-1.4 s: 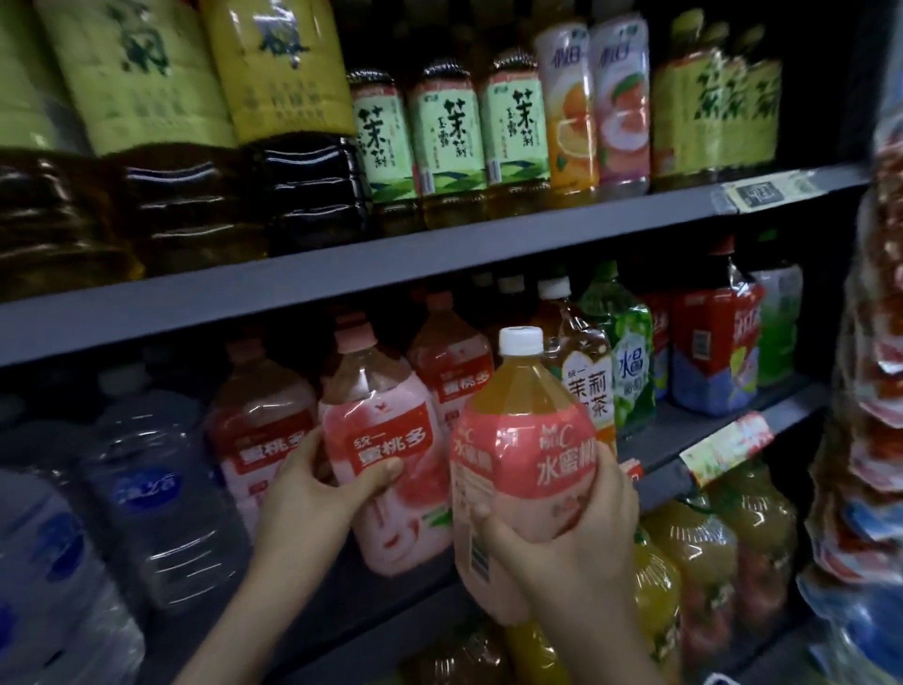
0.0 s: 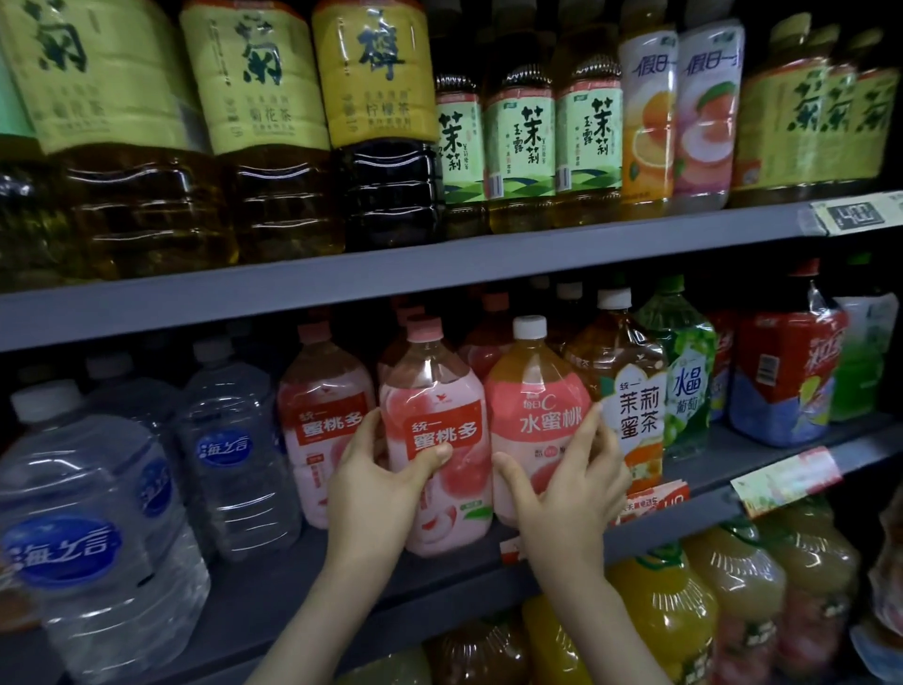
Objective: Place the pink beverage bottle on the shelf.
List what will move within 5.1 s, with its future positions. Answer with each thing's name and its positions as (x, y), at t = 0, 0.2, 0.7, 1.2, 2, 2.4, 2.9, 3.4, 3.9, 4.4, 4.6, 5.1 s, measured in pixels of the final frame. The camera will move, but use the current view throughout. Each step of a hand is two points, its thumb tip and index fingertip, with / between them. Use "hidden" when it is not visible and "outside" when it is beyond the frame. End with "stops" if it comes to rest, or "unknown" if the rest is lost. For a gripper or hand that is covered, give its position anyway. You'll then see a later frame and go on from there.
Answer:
white-capped peach drink bottle: (536, 421) (536, 421) (542, 397) stops
pink-capped peach drink bottle: (437, 441) (434, 438) (435, 408) (429, 430) stops
left hand: (448, 444)/(397, 404) (451, 448)/(377, 389) (479, 466)/(458, 415) (381, 458)/(406, 447) unknown
right hand: (496, 447)/(599, 396) (499, 455)/(592, 398) (527, 447)/(549, 433) (407, 444)/(391, 430) unknown

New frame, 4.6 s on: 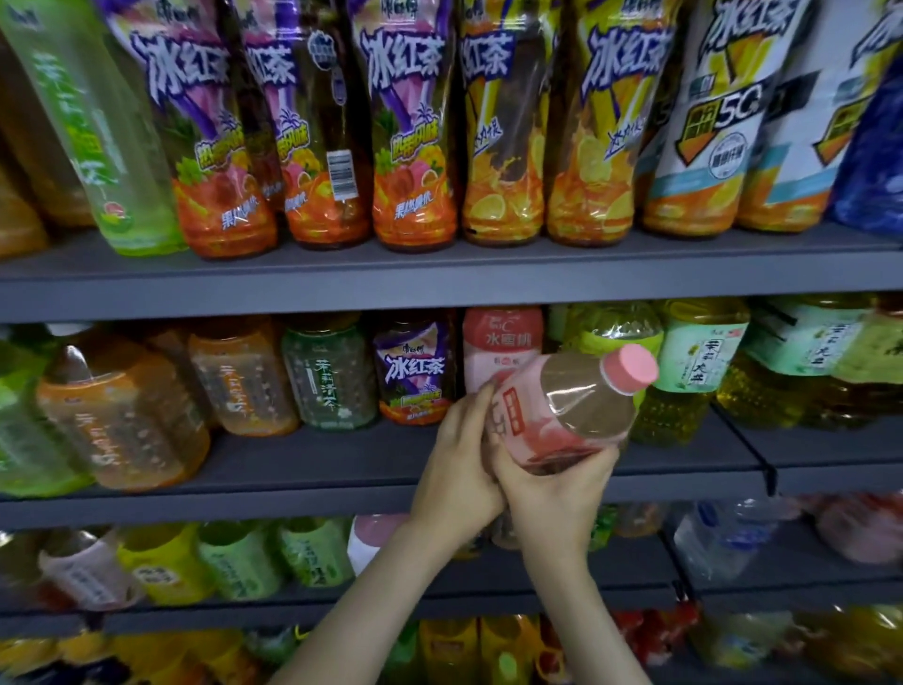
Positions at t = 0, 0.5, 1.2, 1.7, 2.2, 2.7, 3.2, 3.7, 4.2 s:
pink-capped peach drink bottle: (562, 410) outside outside outside outside outside outside outside outside
left hand: (524, 450)/(496, 374) outside/(790, 535) outside outside outside outside outside outside outside
right hand: (482, 445)/(575, 408) outside outside outside outside outside outside outside outside

